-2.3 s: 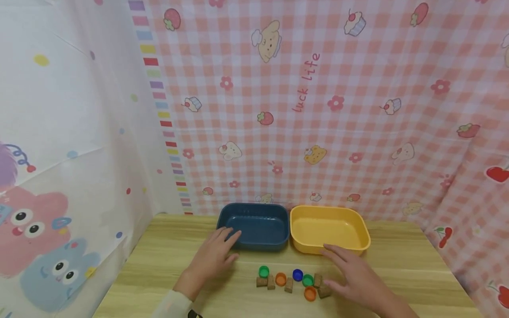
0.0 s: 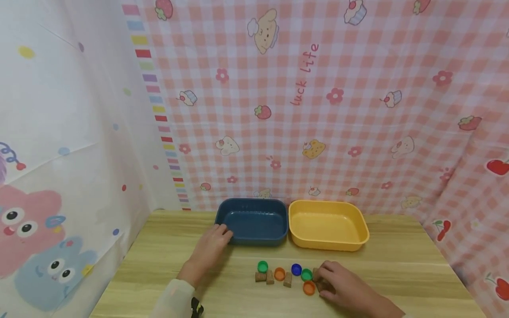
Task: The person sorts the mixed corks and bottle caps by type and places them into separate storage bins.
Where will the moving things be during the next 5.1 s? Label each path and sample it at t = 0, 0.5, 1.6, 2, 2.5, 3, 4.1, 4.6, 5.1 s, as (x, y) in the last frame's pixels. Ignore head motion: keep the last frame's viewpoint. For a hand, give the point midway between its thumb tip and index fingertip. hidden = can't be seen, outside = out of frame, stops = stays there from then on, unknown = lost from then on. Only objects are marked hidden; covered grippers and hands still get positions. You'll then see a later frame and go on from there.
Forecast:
brown cork: (321, 286) (322, 286) (320, 284) (316, 275) (311, 263) (306, 252) (284, 232) (274, 226) (272, 221)
right hand: (312, 282) (313, 284) (312, 279) (311, 270) (306, 258) (300, 248) (278, 231) (268, 226) (267, 222)

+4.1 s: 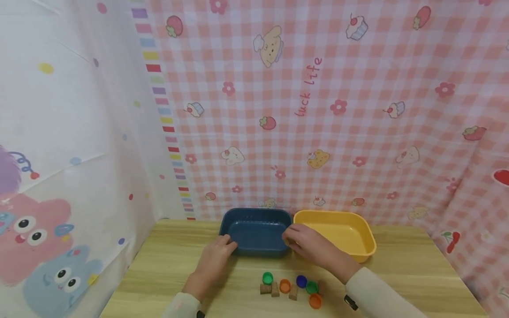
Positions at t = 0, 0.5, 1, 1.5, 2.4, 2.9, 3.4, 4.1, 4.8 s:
brown cork: (289, 241) (279, 235) (277, 230) (273, 228) (268, 228) (267, 229) (268, 238) stops
right hand: (283, 240) (273, 236) (271, 231) (266, 227) (263, 228) (262, 228) (264, 226) (277, 229) (287, 243)

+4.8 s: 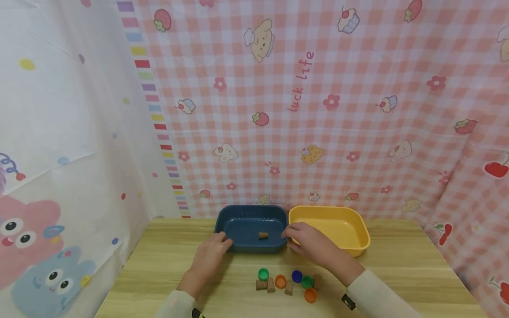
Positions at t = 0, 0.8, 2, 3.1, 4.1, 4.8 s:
right hand: (281, 239) (295, 259) (309, 279) (310, 279) (311, 278) (309, 271)

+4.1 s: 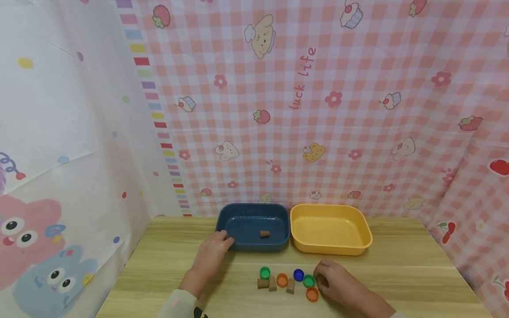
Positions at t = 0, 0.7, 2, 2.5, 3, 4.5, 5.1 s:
brown cork: (320, 279) (321, 274) (303, 251) (295, 244) (286, 236) (272, 231) (273, 230)
right hand: (312, 277) (311, 270) (295, 250) (288, 245) (279, 236) (267, 229) (267, 228)

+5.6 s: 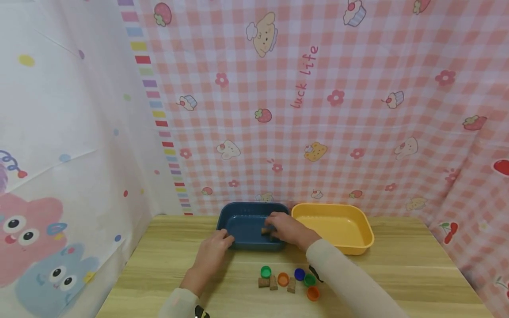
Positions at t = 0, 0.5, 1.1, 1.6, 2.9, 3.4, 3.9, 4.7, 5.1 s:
right hand: (266, 228) (269, 225) (275, 225) (279, 232) (296, 268) (301, 283) (303, 293) (301, 299) (301, 302)

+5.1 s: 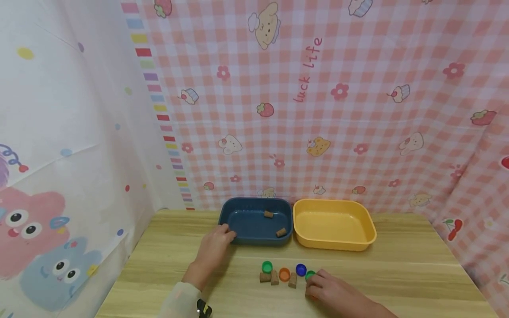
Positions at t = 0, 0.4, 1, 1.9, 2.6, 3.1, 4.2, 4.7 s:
orange bottle cap: (314, 291) hidden hidden hidden (323, 246) (323, 229) (332, 218) (332, 218)
right hand: (303, 298) (302, 298) (305, 297) (312, 264) (315, 246) (315, 231) (324, 218) (322, 218)

